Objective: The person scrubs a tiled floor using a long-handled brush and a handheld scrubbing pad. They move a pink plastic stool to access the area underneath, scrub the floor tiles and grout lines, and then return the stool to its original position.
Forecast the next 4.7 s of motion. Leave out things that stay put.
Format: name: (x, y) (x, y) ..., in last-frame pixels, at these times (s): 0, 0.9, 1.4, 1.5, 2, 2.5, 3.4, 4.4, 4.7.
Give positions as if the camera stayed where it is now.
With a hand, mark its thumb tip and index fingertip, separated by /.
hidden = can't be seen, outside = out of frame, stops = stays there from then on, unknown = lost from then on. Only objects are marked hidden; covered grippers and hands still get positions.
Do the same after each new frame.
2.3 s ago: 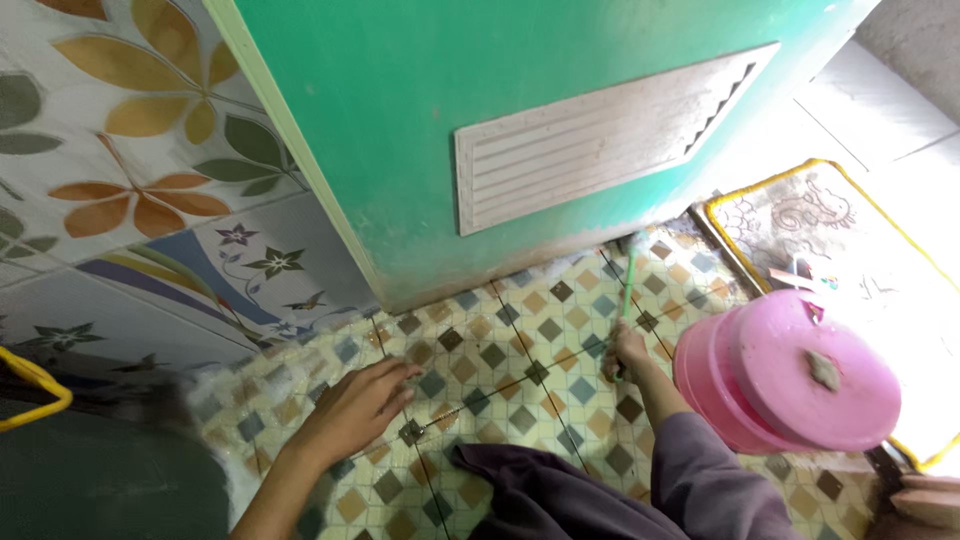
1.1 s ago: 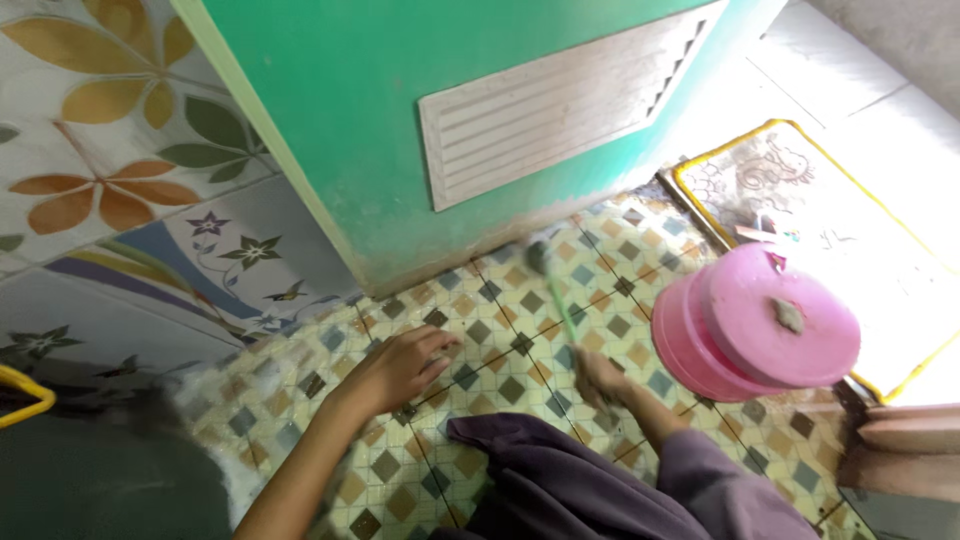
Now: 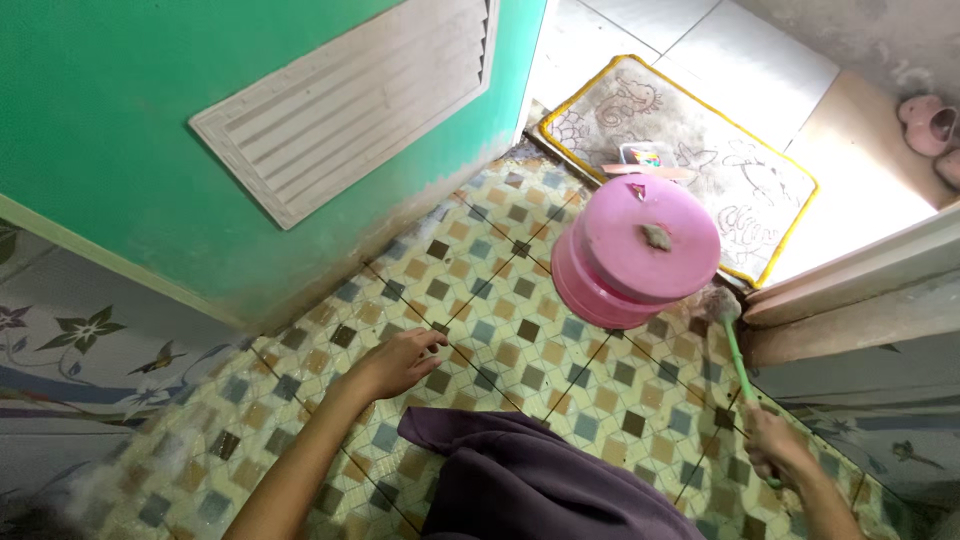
green long-handled scrub brush: (739, 364) (629, 324) (696, 313) (670, 276) (637, 279) (618, 251) hidden (662, 280) (622, 238)
left hand: (440, 361)/(443, 346) (456, 369)/(458, 353) (486, 322)/(492, 306) (499, 297)/(510, 277) (537, 237)/(545, 224) (569, 183)/(546, 157) (563, 189)/(541, 167) (560, 211)/(544, 179) (566, 207)/(545, 174)
right hand: (748, 400)/(745, 429) (652, 355)/(651, 372) (718, 348)/(721, 357) (686, 310)/(690, 317) (656, 308)/(661, 321) (595, 190)/(593, 174) (600, 159)/(590, 142) (679, 320)/(680, 329) (637, 261)/(637, 274)

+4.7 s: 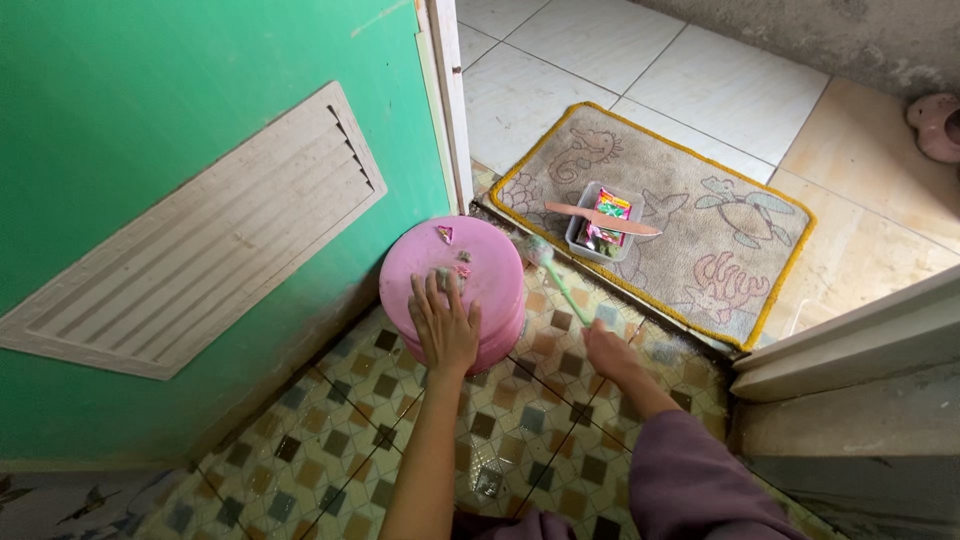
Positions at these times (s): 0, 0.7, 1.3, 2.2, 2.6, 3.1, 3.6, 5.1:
green long-handled scrub brush: (570, 300) (577, 295) (668, 372) (595, 335) (591, 361) (588, 313) (623, 412) (691, 416)
right hand: (585, 328)/(590, 339) (597, 327)/(605, 325) (686, 418)/(696, 426) (608, 373)/(622, 376) (611, 406)/(619, 405) (601, 353)/(613, 357) (652, 457)/(660, 435) (684, 448)/(679, 473)

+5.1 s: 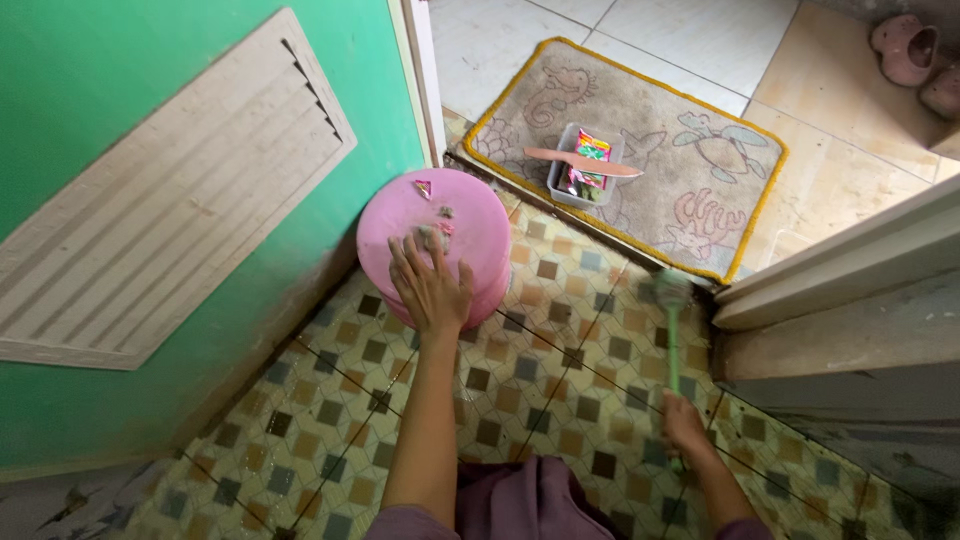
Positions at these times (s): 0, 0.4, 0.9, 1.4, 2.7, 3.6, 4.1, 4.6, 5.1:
green long-handled scrub brush: (674, 360) (563, 333) (650, 373) (665, 374) (565, 332) (624, 382) (570, 402) (594, 407) (671, 398)
right hand: (668, 390)/(664, 414) (565, 357)/(567, 384) (633, 386)/(616, 398) (650, 395)/(638, 410) (575, 363)/(567, 379) (635, 426)/(629, 433) (600, 439)/(599, 460) (613, 448)/(607, 463) (663, 431)/(657, 455)

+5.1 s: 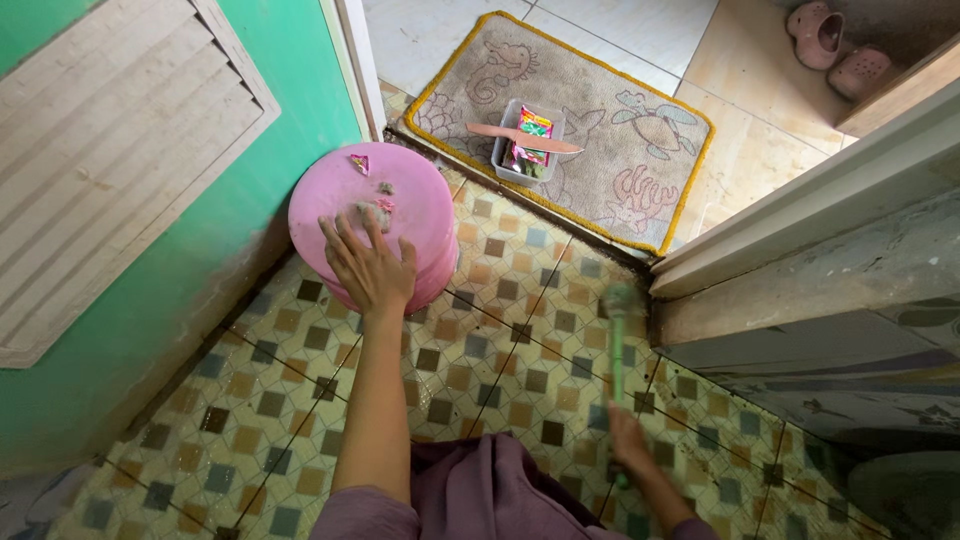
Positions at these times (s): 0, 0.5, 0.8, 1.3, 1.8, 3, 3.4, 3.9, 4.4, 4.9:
green long-handled scrub brush: (617, 369) (637, 361) (541, 390) (622, 392) (630, 341) (552, 301) (528, 356) (441, 462) stops
pink plastic stool: (374, 225) (374, 225) (374, 225) (374, 225) (374, 225) (374, 225) (366, 235) (372, 234) (603, 87) (685, 144)
small gray clump of debris: (384, 187) (384, 187) (384, 187) (384, 187) (384, 187) (384, 187) (384, 187) (374, 189) (637, 36) (728, 116)
left hand: (402, 243)/(362, 208) (401, 245)/(360, 211) (403, 243)/(361, 208) (403, 244)/(363, 207) (402, 244)/(361, 209) (377, 257)/(337, 220) (349, 264)/(322, 268) (353, 263)/(327, 265) (346, 233)/(328, 215) (345, 266)/(334, 253)
right hand: (611, 401)/(605, 425) (630, 394)/(618, 410) (564, 430)/(566, 448) (619, 430)/(617, 455) (627, 374)/(626, 398) (562, 328)/(569, 352) (537, 350)/(548, 357) (410, 241)/(424, 224) (646, 117)/(645, 111) (703, 156)/(715, 165)

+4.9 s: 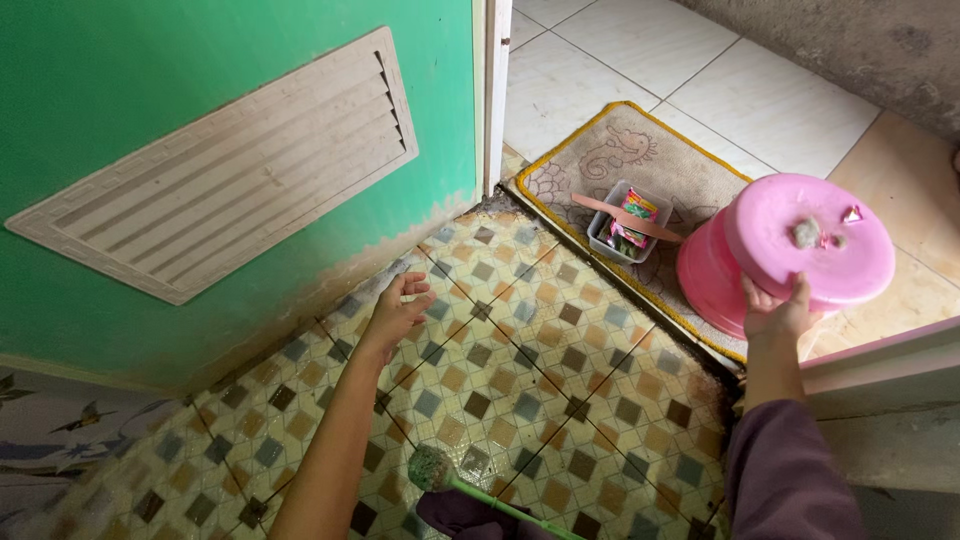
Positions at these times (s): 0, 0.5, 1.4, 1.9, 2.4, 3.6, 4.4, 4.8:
green long-handled scrub brush: (490, 501) (484, 519) (452, 332) (368, 290) (421, 289) (457, 294) (396, 364) (526, 368)
pink plastic stool: (787, 255) (757, 251) stops
left hand: (433, 293)/(425, 279) (398, 298)/(391, 282) (281, 364)/(290, 320) (321, 382)/(332, 343) (332, 393)/(340, 352) (309, 399)/(313, 356) (308, 404)/(313, 364) (310, 413)/(318, 373)
right hand: (804, 273)/(818, 285) (526, 523)/(523, 499) (541, 347)/(550, 355) (445, 323)/(451, 322) (486, 308)/(484, 309) (501, 320)/(507, 313) (487, 387)/(497, 386) (596, 386)/(601, 389)

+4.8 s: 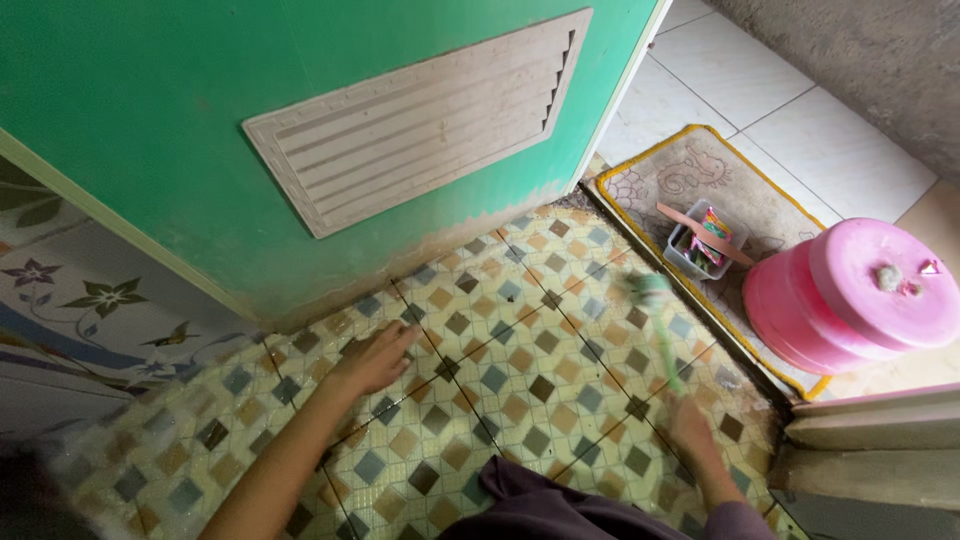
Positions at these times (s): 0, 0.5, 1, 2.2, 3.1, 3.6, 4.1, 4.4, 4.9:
green long-handled scrub brush: (666, 349) (547, 381) (540, 346) (471, 285) (249, 373) (74, 459) (283, 485) (136, 436) (166, 410)
left hand: (406, 361)/(416, 326) (412, 362)/(422, 326) (384, 368)/(393, 331) (209, 432)/(201, 419) (107, 492)/(77, 473) (112, 502)/(76, 489) (92, 505)/(53, 497) (79, 513)/(38, 496) (112, 506)/(71, 484)
right hand: (669, 391)/(670, 396) (581, 424)/(586, 412) (561, 399)/(565, 406) (510, 301)/(510, 290) (308, 382)/(294, 372) (145, 449)/(144, 431) (343, 465)/(323, 444) (223, 437)/(223, 420) (226, 398)/(233, 388)

